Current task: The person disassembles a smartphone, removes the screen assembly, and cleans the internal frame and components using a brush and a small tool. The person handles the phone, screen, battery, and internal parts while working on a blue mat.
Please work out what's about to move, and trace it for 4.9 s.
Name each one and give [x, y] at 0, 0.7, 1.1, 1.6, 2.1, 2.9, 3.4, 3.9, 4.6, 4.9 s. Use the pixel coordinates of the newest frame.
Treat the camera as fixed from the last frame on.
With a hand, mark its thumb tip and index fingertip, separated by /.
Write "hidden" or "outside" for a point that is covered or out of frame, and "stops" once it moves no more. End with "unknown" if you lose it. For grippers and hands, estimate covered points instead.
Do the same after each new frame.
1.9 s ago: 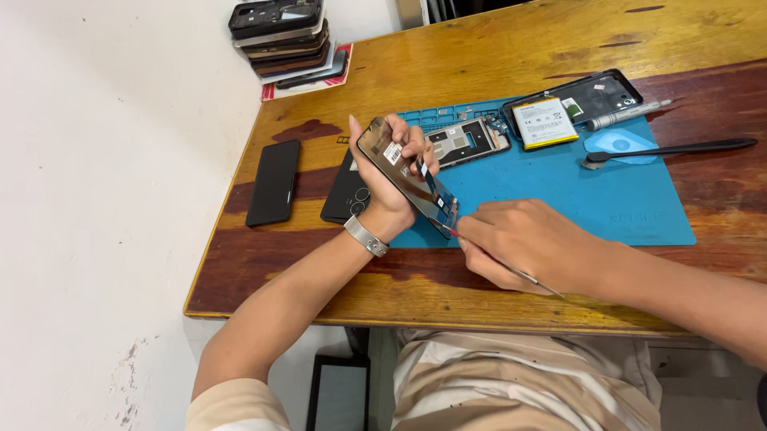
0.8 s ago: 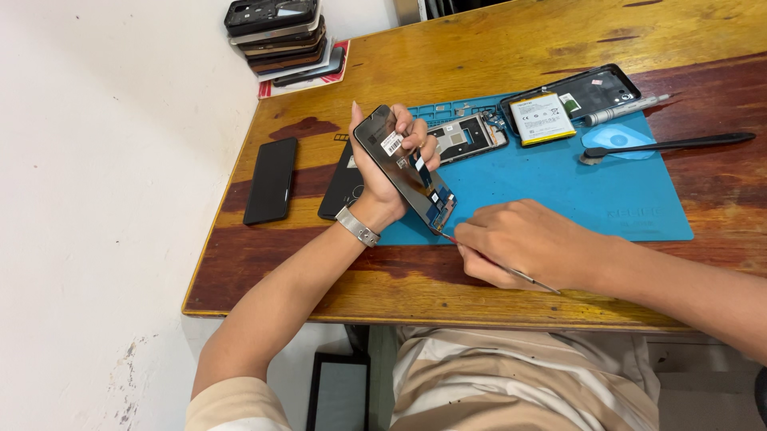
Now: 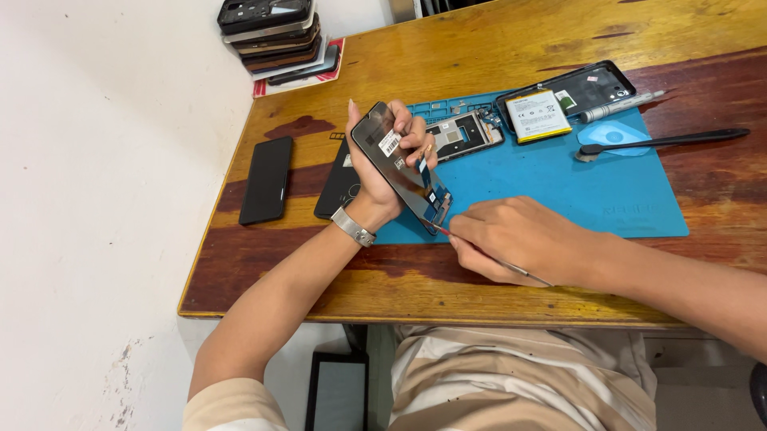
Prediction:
phone screen assembly: [400, 165] [401, 166] [402, 165] [403, 165] [424, 138] [430, 141] [408, 154] stops
thin red-handled metal scraping tool: [491, 255] [493, 258] [496, 254] [506, 233] [511, 181] [500, 187] [494, 219] [494, 224] [494, 232] [489, 241]
left hand: [345, 99]/[395, 133] [346, 100]/[397, 134] [350, 99]/[398, 135] [349, 101]/[399, 131] [387, 105]/[408, 96] [445, 125]/[419, 96] [388, 139]/[416, 92] [390, 118]/[436, 100] [358, 109]/[423, 119] [356, 110]/[421, 121]
right hand: [460, 247]/[472, 244] [460, 249]/[476, 249] [465, 254]/[478, 252] [483, 222]/[456, 201] [477, 178]/[483, 162] [490, 182]/[488, 171] [484, 223]/[461, 204] [455, 236]/[444, 235] [454, 232]/[442, 227] [452, 241]/[439, 230]

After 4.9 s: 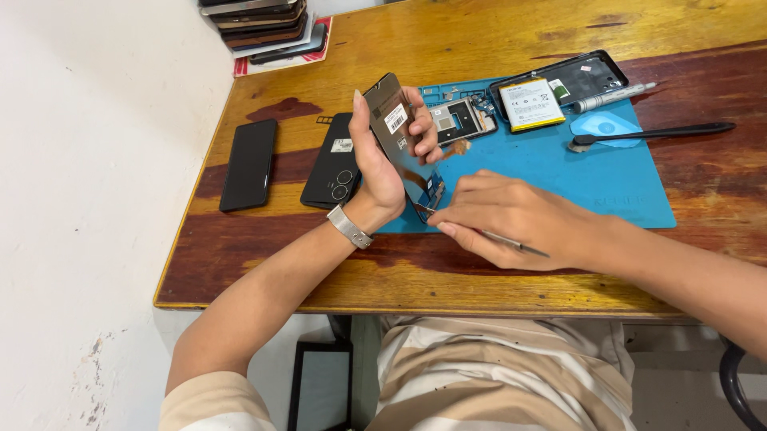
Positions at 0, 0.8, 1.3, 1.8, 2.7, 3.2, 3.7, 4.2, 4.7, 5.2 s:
phone screen assembly: [401, 145] [402, 146] [407, 146] [409, 144] [405, 152] [411, 151] [412, 150] [407, 150] [409, 153] [426, 148]
thin red-handled metal scraping tool: [485, 233] [523, 218] [579, 90] [574, 104] [562, 117] [557, 115] [558, 113] [555, 110] [550, 105] [550, 105]
left hand: [348, 93]/[416, 108] [360, 91]/[421, 105] [390, 94]/[424, 103] [375, 90]/[424, 103] [367, 95]/[419, 112] [368, 92]/[427, 112] [367, 94]/[429, 112] [351, 97]/[430, 114] [361, 98]/[419, 120] [392, 130]/[425, 127]
right hand: [447, 233]/[434, 221] [469, 212]/[476, 213] [591, 79]/[577, 72] [614, 112]/[583, 83] [586, 124]/[569, 114] [573, 117]/[565, 111] [566, 113]/[563, 110] [527, 116]/[525, 108] [472, 176]/[458, 147] [461, 194]/[449, 181]

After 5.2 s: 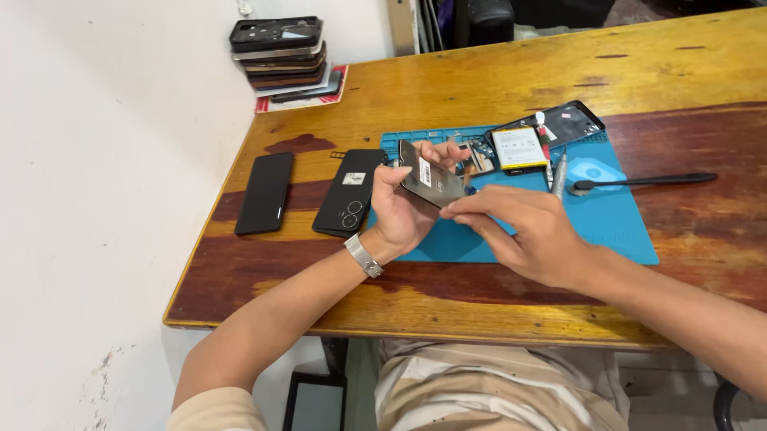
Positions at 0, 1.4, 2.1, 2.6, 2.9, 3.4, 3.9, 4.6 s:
phone screen assembly: [431, 180] [407, 176] [404, 172] [404, 171] [403, 171] [422, 162] [435, 144] [467, 173]
left hand: [402, 163]/[430, 162] [365, 141]/[403, 159] [348, 125]/[394, 149] [350, 122]/[397, 147] [351, 119]/[399, 146] [371, 107]/[403, 140] [413, 119]/[397, 124] [487, 216]/[457, 117]
right hand: [462, 221]/[452, 209] [444, 230]/[438, 213] [454, 236]/[445, 222] [455, 239]/[447, 225] [458, 238]/[450, 227] [473, 199]/[473, 192] [492, 163]/[493, 160] [488, 173]/[493, 165]

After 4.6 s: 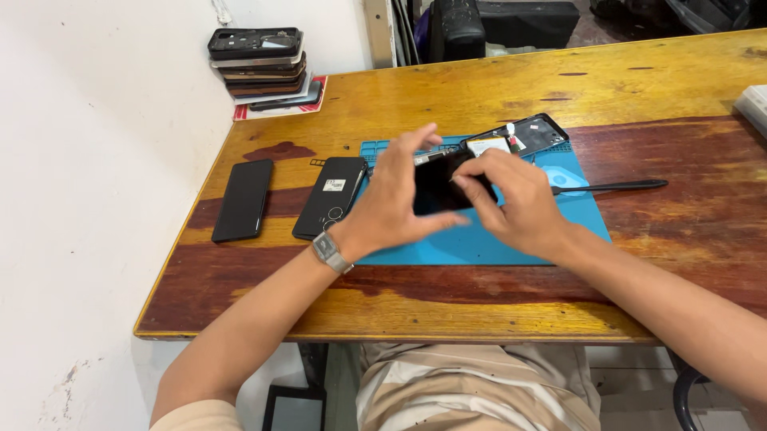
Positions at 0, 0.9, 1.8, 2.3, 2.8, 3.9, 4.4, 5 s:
phone screen assembly: [441, 183] [452, 195] [440, 232] [444, 229] [442, 224] [437, 229] stops
left hand: [461, 223]/[430, 131] [463, 227]/[461, 146] [464, 233]/[455, 215] [460, 233]/[459, 194] [464, 234]/[446, 188] [457, 245]/[443, 195] [455, 241]/[441, 196] [449, 230]/[435, 193]
right hand: [460, 182]/[464, 175] [477, 158]/[469, 164] [439, 218]/[442, 218] [447, 208]/[449, 206] [445, 203]/[443, 204] [440, 220]/[439, 214] [442, 229]/[437, 218] [438, 227]/[439, 219]

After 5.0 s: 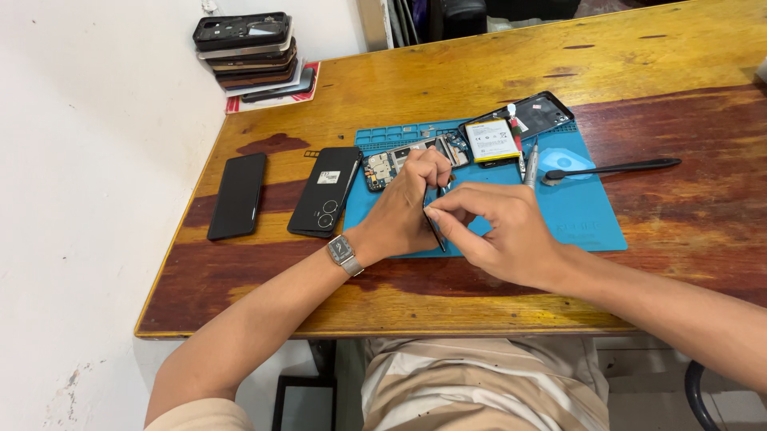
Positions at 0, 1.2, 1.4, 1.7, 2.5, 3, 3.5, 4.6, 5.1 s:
phone screen assembly: [434, 219] [440, 220] [440, 219] [438, 219] [430, 181] [424, 180] [422, 181] [418, 179] [416, 176]
left hand: [450, 219]/[434, 182] [463, 229]/[456, 184] [468, 239]/[453, 187] [461, 234]/[446, 189] [449, 216]/[412, 169] [448, 213]/[407, 162] [450, 207]/[407, 157] [442, 235]/[401, 154] [402, 167]/[397, 153]
right hand: [436, 219]/[438, 210] [446, 199]/[438, 191] [445, 206]/[442, 199] [443, 216]/[442, 200] [436, 229]/[431, 215] [438, 226]/[427, 209] [440, 224]/[424, 206] [442, 230]/[423, 200] [446, 223]/[422, 202]

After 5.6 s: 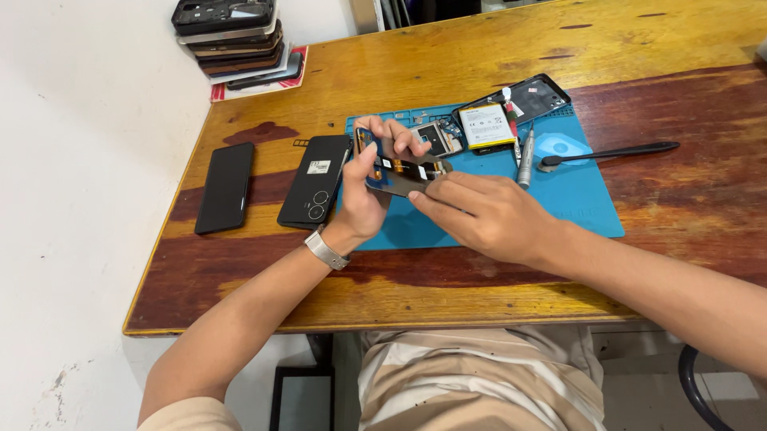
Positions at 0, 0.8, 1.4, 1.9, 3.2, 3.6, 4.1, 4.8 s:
phone screen assembly: [403, 166] [373, 162] [383, 178] [392, 191] [404, 192] [404, 192] [397, 186] [387, 174]
left hand: [373, 147]/[383, 138] [317, 127]/[349, 128] [345, 129]/[372, 140] [338, 125]/[377, 153] [363, 132]/[391, 154] [364, 132]/[391, 154] [356, 126]/[386, 150] [338, 110]/[375, 142]
right hand: [440, 217]/[416, 195] [444, 226]/[421, 206] [424, 238]/[428, 225] [427, 222]/[410, 207] [421, 214]/[425, 199] [421, 214]/[425, 200] [420, 222]/[416, 208] [435, 237]/[417, 217]

